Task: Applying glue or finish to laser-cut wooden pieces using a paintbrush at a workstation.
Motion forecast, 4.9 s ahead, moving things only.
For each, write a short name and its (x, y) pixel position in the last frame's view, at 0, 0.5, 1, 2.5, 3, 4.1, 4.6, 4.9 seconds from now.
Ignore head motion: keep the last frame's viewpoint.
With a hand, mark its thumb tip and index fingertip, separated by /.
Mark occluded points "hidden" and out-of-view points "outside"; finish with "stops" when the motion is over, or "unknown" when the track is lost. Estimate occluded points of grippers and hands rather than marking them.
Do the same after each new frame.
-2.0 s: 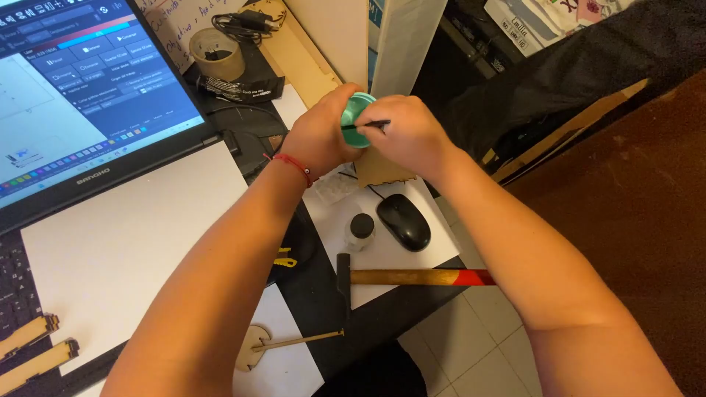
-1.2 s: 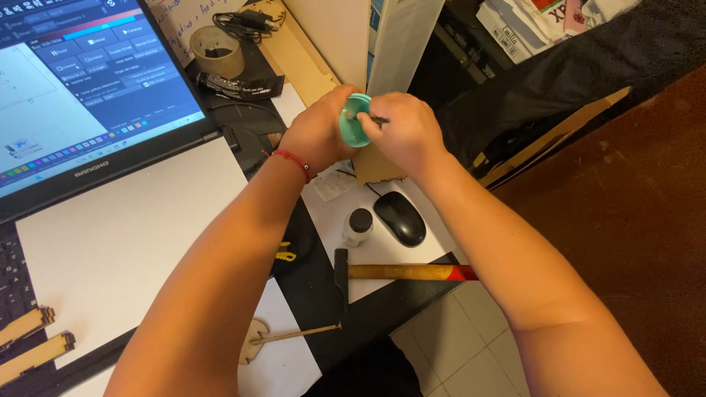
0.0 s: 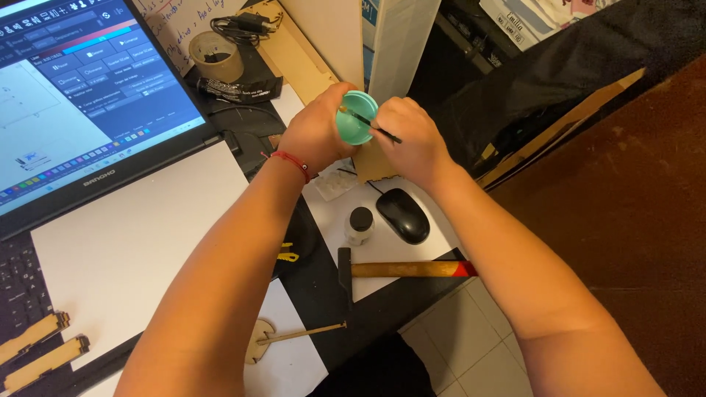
black-handled paintbrush: (372, 125) (374, 123) (379, 130) (386, 136) (392, 126) (372, 130) (380, 126) (381, 132)
right hand: (371, 121)/(379, 131) (372, 109)/(395, 135) (384, 131)/(379, 134) (384, 137)/(400, 156) (391, 120)/(407, 145) (371, 123)/(382, 139) (380, 121)/(396, 146) (378, 131)/(399, 149)

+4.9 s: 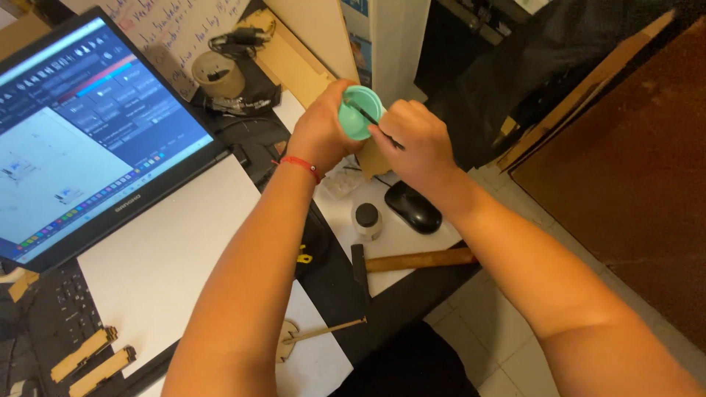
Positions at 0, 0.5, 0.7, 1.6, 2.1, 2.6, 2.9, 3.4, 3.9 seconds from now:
teal plastic cup: (360, 112) (359, 110) (360, 113) (358, 109) (353, 105) (348, 93) (339, 101) (334, 114) (334, 114)
black-handled paintbrush: (376, 125) (393, 117) (395, 116) (391, 115) (384, 125) (381, 127) (407, 92) (354, 147) (337, 153)
left hand: (361, 137)/(360, 91) (367, 136)/(357, 87) (368, 138)/(357, 87) (368, 135)/(352, 82) (367, 130)/(347, 82) (361, 124)/(341, 72) (355, 126)/(319, 61) (297, 182)/(302, 179) (306, 214)/(322, 202)
right hand: (374, 124)/(396, 140) (393, 118)/(399, 125) (395, 118)/(402, 122) (393, 117)/(387, 113) (394, 136)/(386, 130) (385, 140)/(381, 130) (419, 99)/(415, 89) (347, 141)/(352, 142) (333, 154)/(336, 156)

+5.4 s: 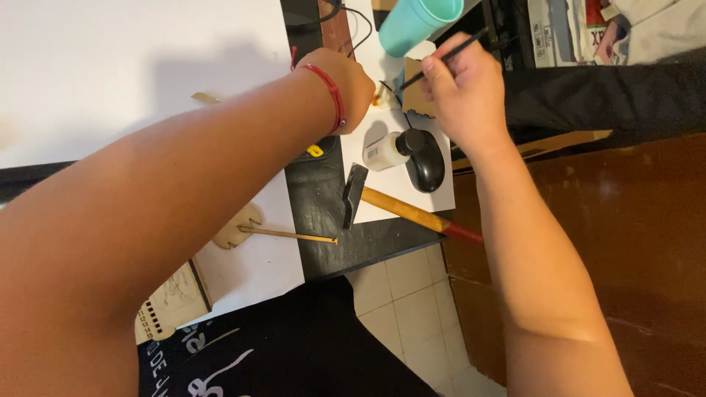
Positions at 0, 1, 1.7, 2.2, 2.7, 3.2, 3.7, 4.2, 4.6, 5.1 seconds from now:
black-handled paintbrush: (430, 68) (492, 102) (540, 139) (532, 159) (495, 99) (514, 103) (413, 178) (235, 259) outside outside
square wooden panel with notched edge: (417, 90) (417, 90) (465, 37) outside (446, 6) stops
blue glue bowl: hidden hidden (442, 94) (442, 94) (442, 94) (453, 87) (283, 144) outside outside outside
left hand: (322, 119)/(332, 116) (391, 98)/(378, 116) (433, 61)/(423, 67) (430, 12)/(423, 28) (409, 91)/(390, 87) (442, 113)/(433, 58) (284, 205)/(246, 109) outside outside outside
right hand: (429, 59)/(431, 64) (529, 104)/(515, 114) (569, 135)/(556, 146) (558, 154)/(548, 164) (528, 100)/(513, 105) (550, 100)/(535, 109) (500, 124)/(460, 145) (291, 256)/(279, 255) outside outside

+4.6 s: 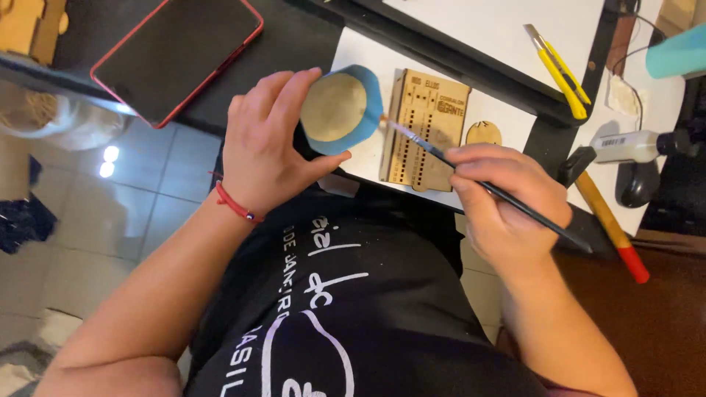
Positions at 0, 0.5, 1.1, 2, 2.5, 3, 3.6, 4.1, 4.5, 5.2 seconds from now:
black-handled paintbrush: (480, 182) (434, 157) (479, 120) (530, 211) (501, 168) (535, 221) outside outside outside outside
engraved wooden scoreboard box: (426, 130) (426, 130) (426, 130) (426, 130) (434, 146) (440, 182) (472, 220) (478, 235) (476, 233) (476, 263)
left hand: (348, 155)/(315, 74) (350, 159)/(326, 74) (347, 151)/(310, 59) (390, 196)/(393, 152) (400, 170)/(405, 145) (417, 214)/(461, 183) (415, 237)/(512, 229) (407, 262)/(510, 253) (413, 245)/(501, 249) (425, 283)/(506, 284)
right hand: (454, 173)/(459, 171) (411, 150)/(412, 148) (488, 116)/(487, 118) (526, 210)/(524, 210) (530, 177)/(524, 179) (567, 232)/(568, 231) outside outside outside outside

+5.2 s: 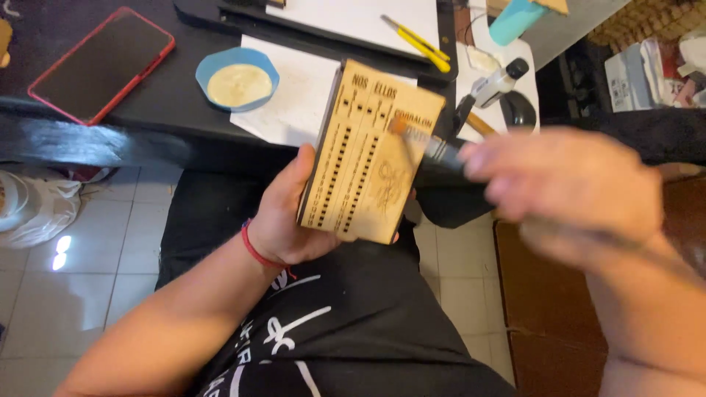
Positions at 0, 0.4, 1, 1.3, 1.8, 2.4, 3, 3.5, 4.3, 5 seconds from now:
black-handled paintbrush: (535, 198) (543, 206) (563, 188) (561, 199) (563, 182) (587, 129) (559, 72) (522, 62) (485, 49) (537, 190)
engraved wooden scoreboard box: (371, 153) (365, 163) (359, 164) (359, 168) (360, 168) (359, 174) (360, 180) (362, 186) (369, 196) (369, 200)
left hand: (308, 149)/(388, 149) (303, 155)/(384, 154) (297, 154)/(384, 152) (297, 157)/(385, 157) (297, 159)/(385, 157) (297, 165)/(384, 160) (298, 172)/(382, 166) (300, 171)/(386, 177) (315, 179)/(388, 196) (316, 182)/(384, 206)
right hand: (522, 217)/(494, 203) (530, 230)/(499, 207) (539, 191)/(531, 176) (528, 209)/(523, 181) (556, 180)/(565, 164) (621, 130)/(609, 111) (569, 61)/(552, 60) (555, 27)/(531, 47) (482, 44)/(478, 45) (456, 203)/(461, 163)

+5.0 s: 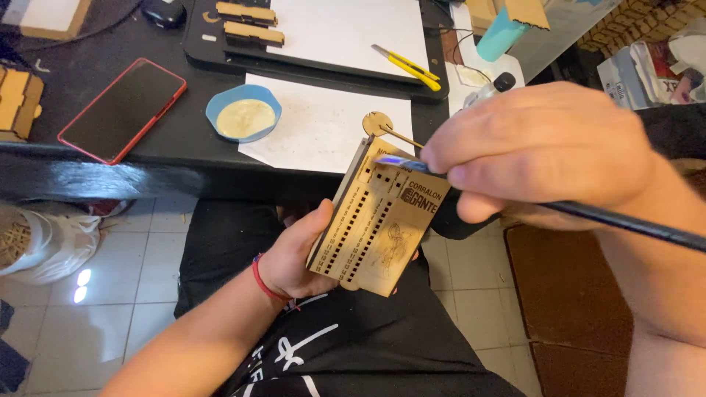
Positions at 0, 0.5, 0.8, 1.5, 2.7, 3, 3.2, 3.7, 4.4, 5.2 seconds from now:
black-handled paintbrush: (529, 200) (519, 221) (526, 219) (483, 240) (534, 220) (530, 208) (532, 193) (515, 204) (521, 204) (533, 228)
engraved wooden scoreboard box: (378, 217) (374, 212) (375, 212) (370, 207) (373, 209) (370, 209) (375, 211) (369, 213) stops
left hand: (327, 204)/(392, 223) (327, 201)/(392, 214) (325, 203)/(387, 205) (320, 206)/(378, 195) (322, 204)/(389, 192) (319, 204)/(377, 199) (325, 206)/(390, 197) (323, 205)/(387, 199) (323, 206)/(377, 202) (315, 196)/(388, 197)
right hand: (459, 216)/(459, 179) (468, 232)/(470, 200) (478, 226)/(483, 201) (448, 246)/(451, 216) (488, 213)/(488, 206) (489, 197)/(483, 185) (492, 170)/(488, 180) (467, 188)/(458, 193) (464, 186)/(466, 185) (498, 212)/(502, 207)

